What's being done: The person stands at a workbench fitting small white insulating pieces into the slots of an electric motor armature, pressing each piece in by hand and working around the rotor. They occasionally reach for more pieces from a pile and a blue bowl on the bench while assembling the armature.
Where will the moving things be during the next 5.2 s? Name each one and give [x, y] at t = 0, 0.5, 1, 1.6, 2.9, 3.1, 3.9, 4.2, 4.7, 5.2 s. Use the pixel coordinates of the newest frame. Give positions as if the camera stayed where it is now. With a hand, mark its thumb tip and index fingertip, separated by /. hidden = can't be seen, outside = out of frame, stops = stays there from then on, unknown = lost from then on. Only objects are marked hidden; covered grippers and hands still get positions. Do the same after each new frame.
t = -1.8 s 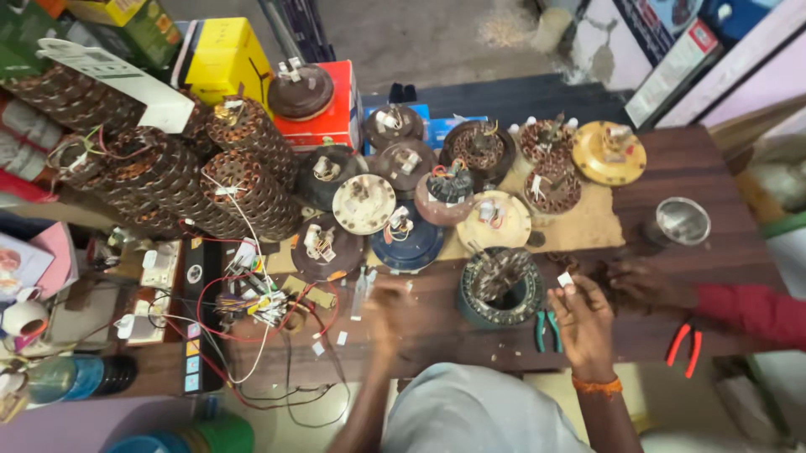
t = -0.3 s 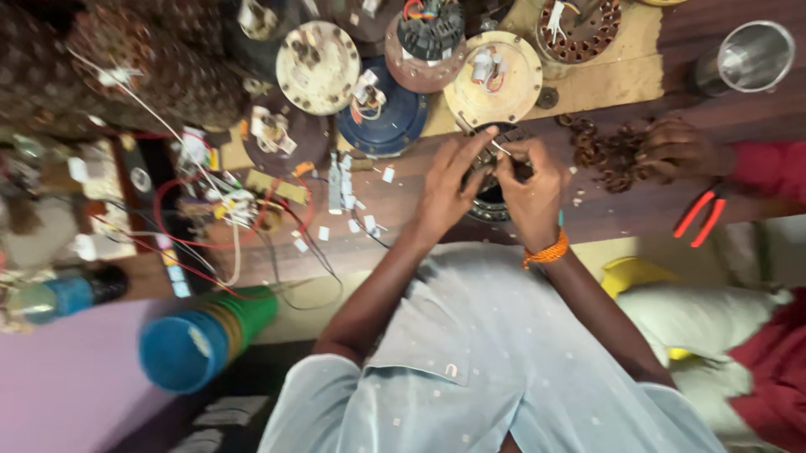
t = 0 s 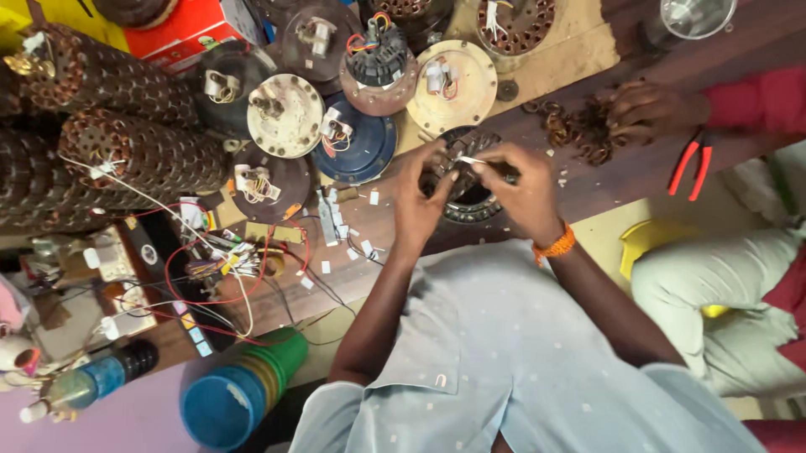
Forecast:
dark slotted motor armature with shaft: [461, 161] [456, 162] [462, 158] [462, 170] [480, 176] [480, 176] [480, 176] [480, 176] [474, 162] [481, 166]
small white insulating piece: [470, 160] [480, 152] [479, 149] [532, 144] [474, 266] [432, 245] [488, 251] [491, 214] [483, 160] [478, 163]
left hand: [453, 175]/[435, 140] [461, 179]/[450, 148] [467, 163]/[462, 140] [439, 157]/[441, 154] [480, 272]/[466, 266] [431, 249]/[418, 251] [486, 249]/[475, 256] [484, 222]/[478, 219] [470, 188]/[456, 160] [485, 169]/[462, 143]
right hand: [479, 162]/[482, 155] [485, 160]/[492, 143] [485, 154]/[486, 145] [537, 158]/[534, 145] [477, 263]/[475, 257] [472, 276]/[466, 245] [496, 262]/[497, 248] [501, 220]/[504, 218] [488, 161]/[492, 160] [554, 190]/[552, 182]

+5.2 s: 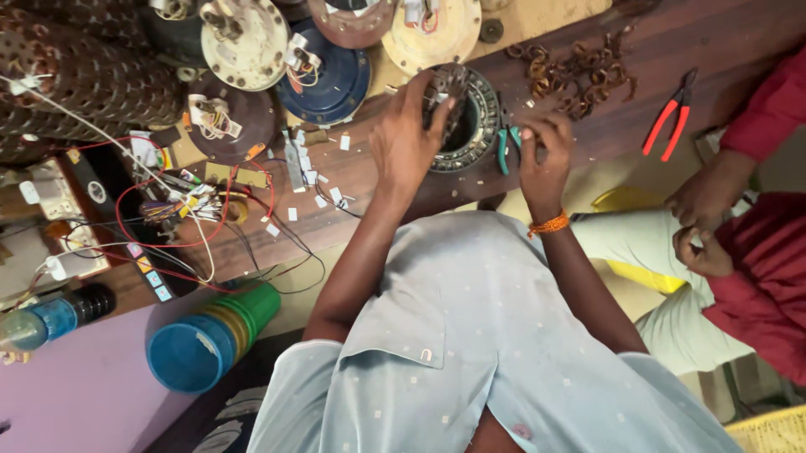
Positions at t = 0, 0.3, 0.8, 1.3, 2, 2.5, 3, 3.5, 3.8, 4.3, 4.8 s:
dark slotted motor armature with shaft: [443, 98] [447, 95] [453, 69] [443, 83] stops
small white insulating piece: [345, 142] [345, 142] [345, 142] [345, 142] [345, 142] [345, 142] [379, 155] [412, 168] [431, 175] [471, 175] [478, 148]
left hand: [449, 104]/[426, 73] [443, 97]/[424, 70] [458, 83]/[435, 66] [338, 200]/[334, 203] [341, 195]/[333, 190] [350, 146]/[342, 129] [397, 207]/[399, 181] [413, 214]/[415, 204] [428, 174]/[424, 166] [467, 164]/[466, 152] [470, 185]/[475, 166]
right hand: [522, 134]/[520, 125] [495, 166]/[508, 140] [523, 149]/[522, 147] [552, 143]/[546, 144] [557, 139]/[552, 143] [558, 145]/[552, 145] [562, 164]/[556, 162] [545, 138]/[541, 147] [489, 161]/[473, 162] [479, 168]/[473, 162] [480, 160]/[473, 158]

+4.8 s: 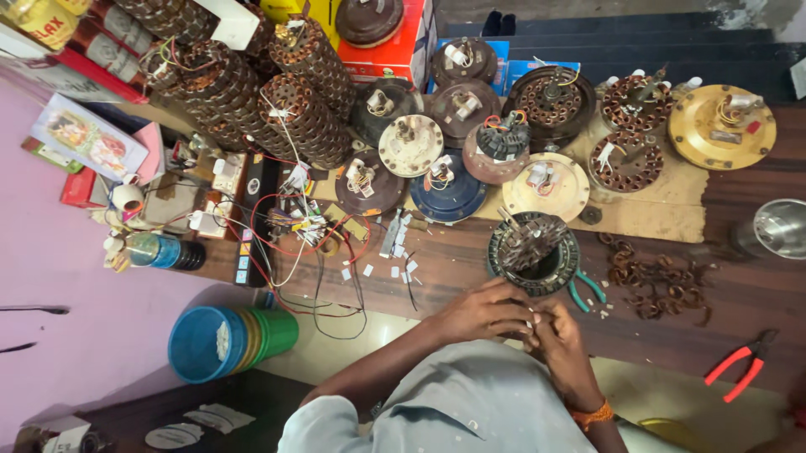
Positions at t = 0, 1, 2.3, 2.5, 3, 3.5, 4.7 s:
dark slotted motor armature with shaft: [530, 242] [533, 248] [532, 252] [528, 248] [533, 259] stops
small white insulating piece: [539, 304] [572, 262] [539, 258] [536, 253] hidden hidden hidden
left hand: [521, 331]/[532, 318] [524, 264]/[520, 230] [522, 272]/[517, 242] [520, 271]/[516, 241] [483, 266]/[479, 251] [472, 247]/[456, 235] [493, 342]/[496, 295]
right hand: [537, 317]/[532, 312] [587, 268]/[587, 269] [536, 260]/[542, 256] [534, 257]/[539, 254] [589, 281]/[590, 275] [666, 317]/[663, 311] [509, 337]/[507, 326]

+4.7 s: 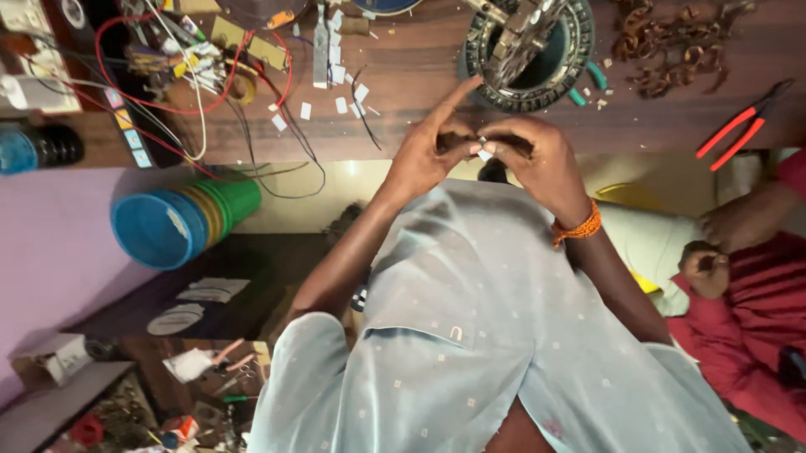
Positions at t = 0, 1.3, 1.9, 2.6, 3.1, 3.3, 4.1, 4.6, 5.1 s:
dark slotted motor armature with shaft: [525, 38] [518, 24] [518, 22] [524, 22] [518, 22] [526, 16] [524, 13] [511, 12] [512, 5]
small white insulating piece: [485, 154] [508, 49] [521, 29] [517, 32] [510, 32] [511, 24] [516, 25] [507, 22] hidden
left hand: [474, 154]/[473, 94] [494, 73]/[477, 15] [499, 63]/[496, 3] [495, 67]/[492, 11] [491, 67]/[493, 11] [487, 65]/[493, 6] [482, 63]/[484, 18] [480, 60]/[481, 11] [487, 44]/[485, 0]
right hand: [493, 145]/[490, 131] [515, 56]/[525, 55] [525, 38]/[538, 27] [515, 40]/[529, 30] [513, 39]/[526, 30] [513, 38]/[527, 25] [516, 35]/[531, 22] [513, 32]/[525, 23] [520, 36]/[521, 26]

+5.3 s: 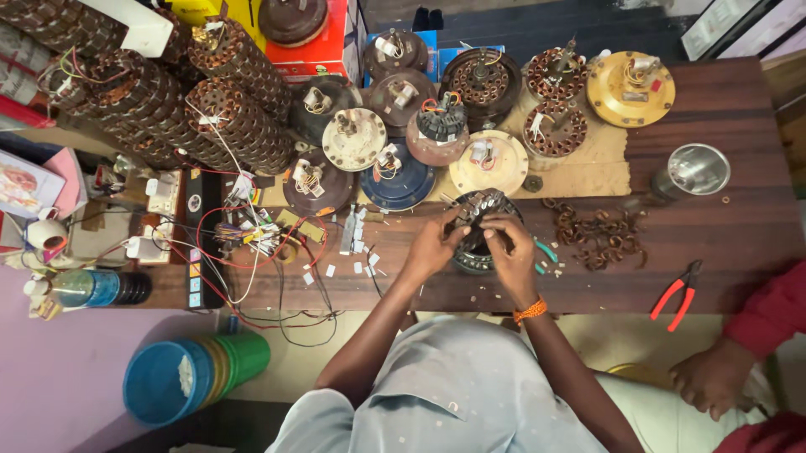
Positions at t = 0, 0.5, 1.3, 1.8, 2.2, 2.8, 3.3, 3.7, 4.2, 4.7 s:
short black wire piece: [373, 277] [373, 277] [373, 277] [373, 277] [373, 277] [373, 277] [379, 277] [334, 260] [324, 287] [324, 287]
left hand: [467, 230]/[461, 207] [469, 225]/[463, 208] [405, 273]/[403, 269] [358, 265]/[357, 261] [378, 237]/[368, 210] [381, 295]/[375, 288] [386, 282]/[381, 285] [338, 273]/[336, 267] [377, 299]/[370, 276] [340, 276]/[333, 271]
right hand: [488, 233]/[485, 227] [599, 316]/[651, 293] [540, 228]/[536, 222] [623, 232]/[611, 233] [613, 242]/[608, 232] [614, 246]/[607, 234] [616, 241]/[606, 230] [636, 251]/[617, 260] [621, 238]/[603, 242] [583, 217]/[573, 210]

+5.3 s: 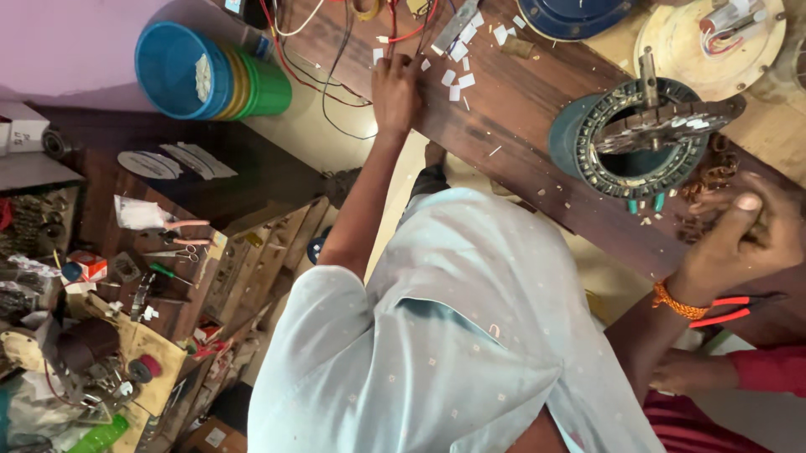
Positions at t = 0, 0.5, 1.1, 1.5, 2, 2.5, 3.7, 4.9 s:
dark slotted motor armature with shaft: [667, 126] [667, 126] [667, 126] [667, 126] [667, 126] [667, 126] [645, 131] [654, 116]
small white insulating piece: [424, 64] [422, 93] [546, 193] [579, 179] [590, 173] [602, 186] hidden hidden
left hand: [415, 76]/[418, 55] [423, 98]/[421, 86] [522, 186]/[547, 128] [538, 195]/[568, 179] [571, 170]/[561, 165] [588, 171]/[580, 172] [623, 128]/[633, 96] [612, 110]/[608, 77]
right hand: [749, 197]/[744, 180] [770, 190]/[767, 174] [539, 197]/[543, 180] [562, 183]/[558, 177] [568, 184]/[578, 173] [593, 185]/[594, 184] [630, 173]/[638, 161] [665, 190]/[661, 182]

